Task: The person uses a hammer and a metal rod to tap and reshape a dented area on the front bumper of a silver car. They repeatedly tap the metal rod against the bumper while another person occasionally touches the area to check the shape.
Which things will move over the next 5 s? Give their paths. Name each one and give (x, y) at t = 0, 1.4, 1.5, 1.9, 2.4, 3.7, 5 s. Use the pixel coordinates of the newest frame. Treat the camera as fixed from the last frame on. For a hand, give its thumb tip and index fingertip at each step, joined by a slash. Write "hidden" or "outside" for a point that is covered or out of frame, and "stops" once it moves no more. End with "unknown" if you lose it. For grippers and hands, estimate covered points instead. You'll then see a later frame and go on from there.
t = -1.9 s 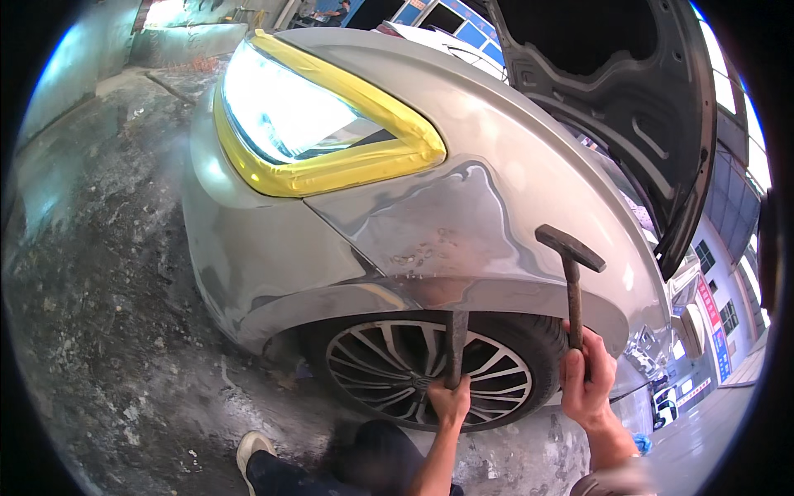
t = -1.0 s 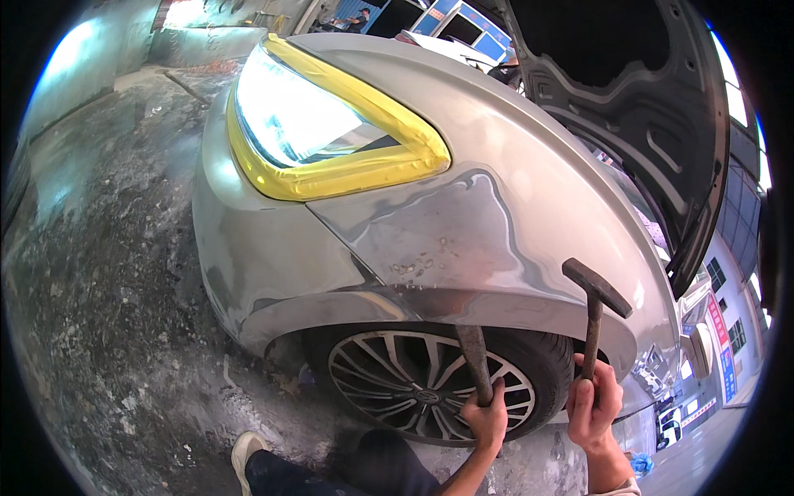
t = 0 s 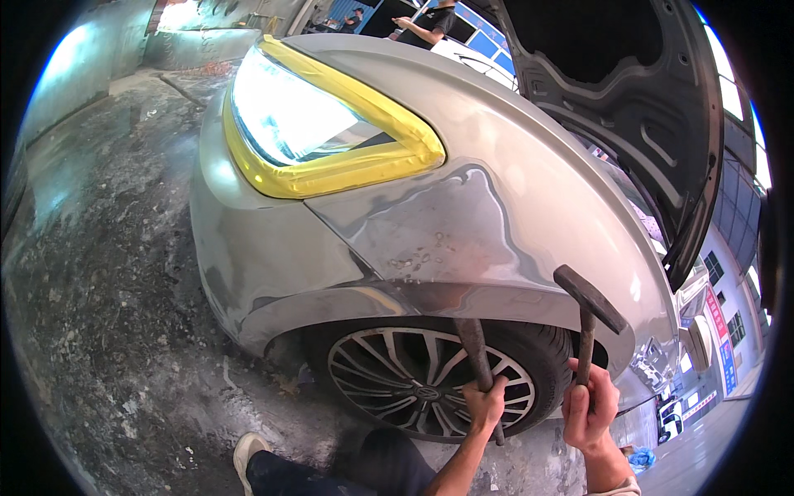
hammer with wooden handle: (587, 324) (490, 230) (471, 239) (496, 229) (564, 299) (561, 379) (513, 289)
flat-ended metal rod: (479, 363) (490, 361) (490, 362) (489, 363) (490, 375) (468, 385) (479, 396)
left hand: (501, 376)/(495, 396) (504, 372)/(500, 390) (505, 372)/(501, 389) (505, 374)/(498, 391) (505, 376)/(502, 394) (485, 393)/(481, 401) (491, 394)/(486, 403)
right hand: (573, 388)/(575, 368) (539, 351)/(520, 285) (524, 348)/(503, 278) (529, 348)/(527, 281) (548, 381)/(550, 363) (517, 434)/(516, 427) (490, 376)/(503, 357)

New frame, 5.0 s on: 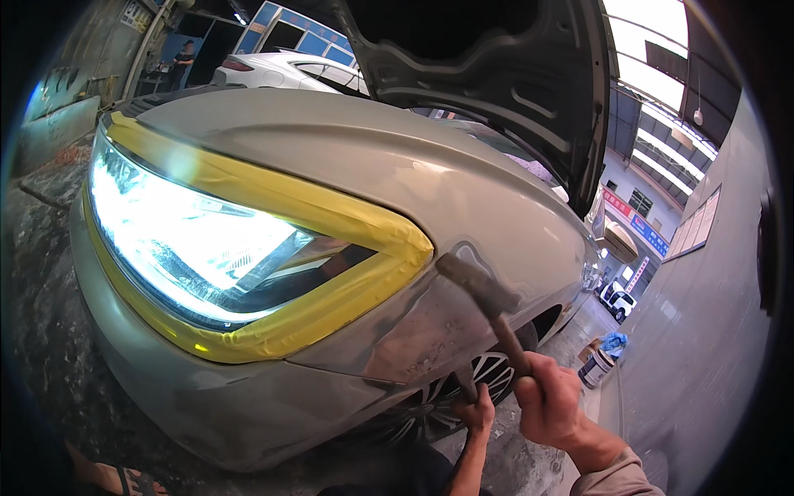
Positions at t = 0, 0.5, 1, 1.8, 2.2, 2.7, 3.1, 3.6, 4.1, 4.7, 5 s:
hammer with wooden handle: (495, 316) (505, 335) (528, 332) (532, 371) (518, 382) (504, 413) (502, 392) (536, 385) (562, 382) (547, 373) (547, 381)
flat-ended metal rod: (469, 388) (468, 388) (464, 391) (453, 393) (452, 392) (454, 389) (461, 381) (467, 376) (470, 376) (461, 378) (460, 381)
left hand: (479, 382)/(476, 389) (479, 383)/(476, 392) (474, 384)/(473, 390) (465, 387)/(462, 396) (464, 388)/(466, 401) (472, 384)/(472, 392) (486, 373)/(486, 390) (487, 371)/(489, 386) (484, 367)/(486, 381) (481, 377)/(480, 391) (480, 381)/(481, 393)
right hand: (515, 391)/(517, 373) (517, 392)/(513, 371) (530, 390)/(524, 376) (523, 413)/(523, 407) (516, 418)/(519, 414) (500, 414)/(496, 407) (491, 407)/(484, 402) (523, 400)/(522, 408) (550, 417)/(541, 413) (537, 415)/(533, 417) (539, 421)/(535, 418)

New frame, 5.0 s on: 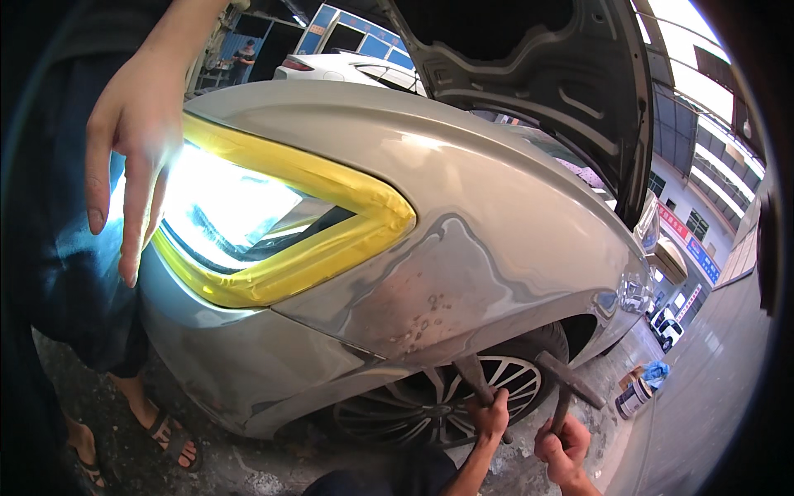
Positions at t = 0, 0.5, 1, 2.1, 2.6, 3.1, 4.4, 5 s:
hammer with wooden handle: (564, 397) (564, 397) (556, 392) (522, 340) (535, 344) (562, 376) (582, 385) (533, 397)
left hand: (501, 390)/(500, 402) (502, 393)/(493, 407) (500, 388)/(496, 404) (507, 386)/(501, 401) (508, 386)/(505, 402) (514, 380)/(512, 395) (511, 387)/(506, 403) (509, 385)/(506, 400)
right hand: (546, 440)/(545, 437) (549, 436)/(544, 439) (535, 438)/(533, 436) (530, 387)/(533, 383) (534, 392)/(539, 393) (546, 419)/(547, 419) (550, 418)/(543, 424) (512, 418)/(506, 414)

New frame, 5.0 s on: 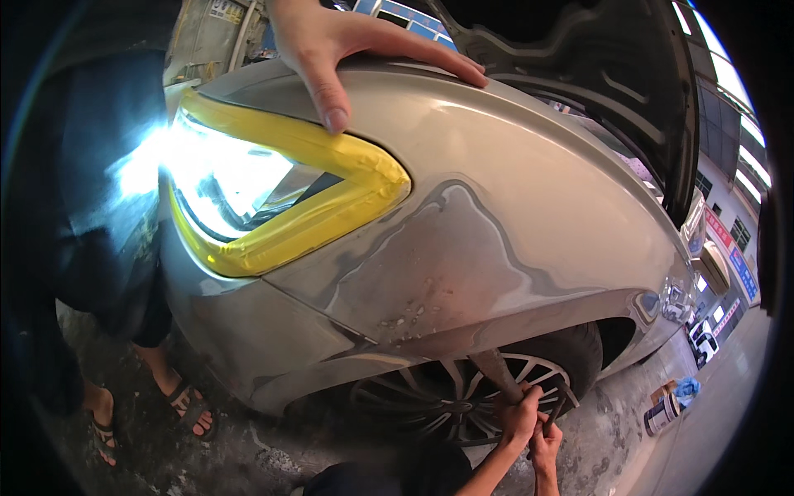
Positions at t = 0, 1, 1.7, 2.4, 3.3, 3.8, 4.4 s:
hammer with wooden handle: (560, 403) (636, 374) (567, 410) (476, 375) (505, 328) (593, 405) (562, 417)
flat-ended metal rod: (506, 383) (520, 380) (533, 381) hidden (522, 379) (518, 382) (511, 378)
left hand: (535, 388)/(530, 404) (547, 383)/(533, 399) (553, 386)/(550, 395) (550, 390)/(546, 396) (545, 384)/(541, 390) (540, 383)/(535, 399) (542, 380)/(533, 398)
right hand: (534, 423)/(530, 418) (605, 423)/(588, 427) (521, 409)/(531, 406) (488, 414)/(523, 414) (514, 385)/(540, 391) (569, 421)/(565, 419) (543, 421)/(541, 412)

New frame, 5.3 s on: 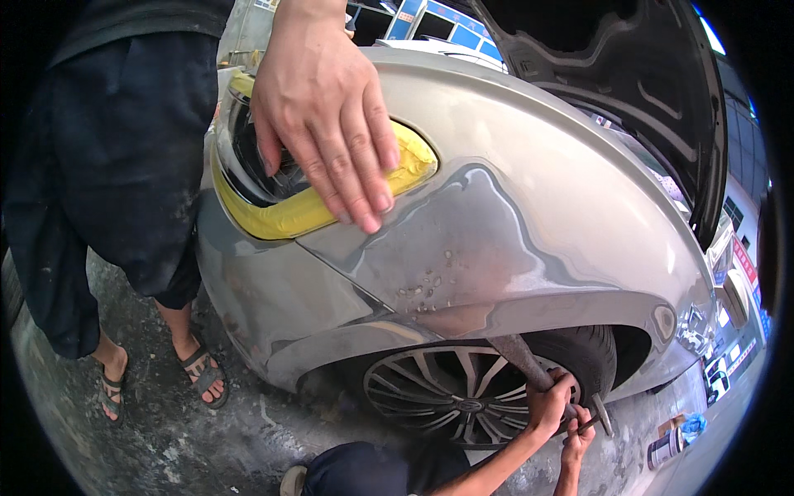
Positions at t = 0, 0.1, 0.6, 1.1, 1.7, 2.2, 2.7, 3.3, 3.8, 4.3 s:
hammer with wooden handle: (594, 420) (591, 422) (636, 425) (530, 356) (511, 333) (474, 367) (504, 349) (526, 445) (516, 448) (572, 441)
flat-ended metal rod: (533, 371) (532, 372) (537, 378) (543, 381) (551, 381) (541, 378) (521, 380) (493, 381) (484, 382) (490, 384)
left hand: (571, 377)/(558, 391) (570, 380)/(555, 394) (566, 384)/(552, 401) (568, 386)/(561, 400) (573, 387)/(573, 391) (570, 397)/(564, 405) (563, 390)/(548, 405) (516, 402)/(505, 415) stops
right hand: (572, 420)/(571, 409) (569, 422)/(569, 410) (600, 427)/(586, 439) (538, 406)/(545, 406) (523, 393)/(537, 402) (495, 402)/(524, 409) (514, 400)/(539, 406) (505, 445)/(503, 438) (499, 447)/(491, 442) (543, 444)/(533, 450)

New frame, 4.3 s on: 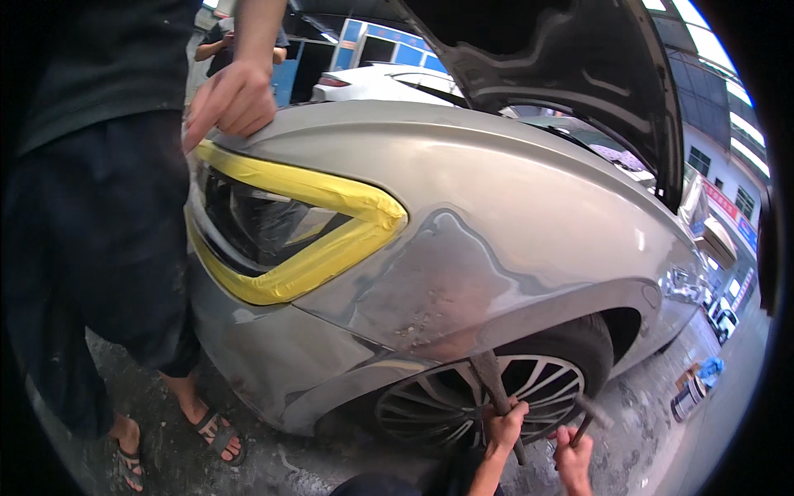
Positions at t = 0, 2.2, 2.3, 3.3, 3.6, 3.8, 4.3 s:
hammer with wooden handle: (587, 422) (516, 450) (514, 448) (625, 397) (586, 331) (524, 310) (525, 325)
flat-ended metal rod: (495, 389) (479, 394) (479, 393) (501, 387) (508, 387) stops
left hand: (523, 404)/(516, 420) (508, 413)/(500, 427) (508, 412)/(500, 426) (525, 398)/(517, 415) stops
right hand: (559, 431)/(552, 439) (500, 466)/(497, 450) (497, 462)/(493, 449) (586, 418)/(582, 422) (578, 393)/(575, 382) (558, 359)/(568, 351) (550, 353)/(564, 348)

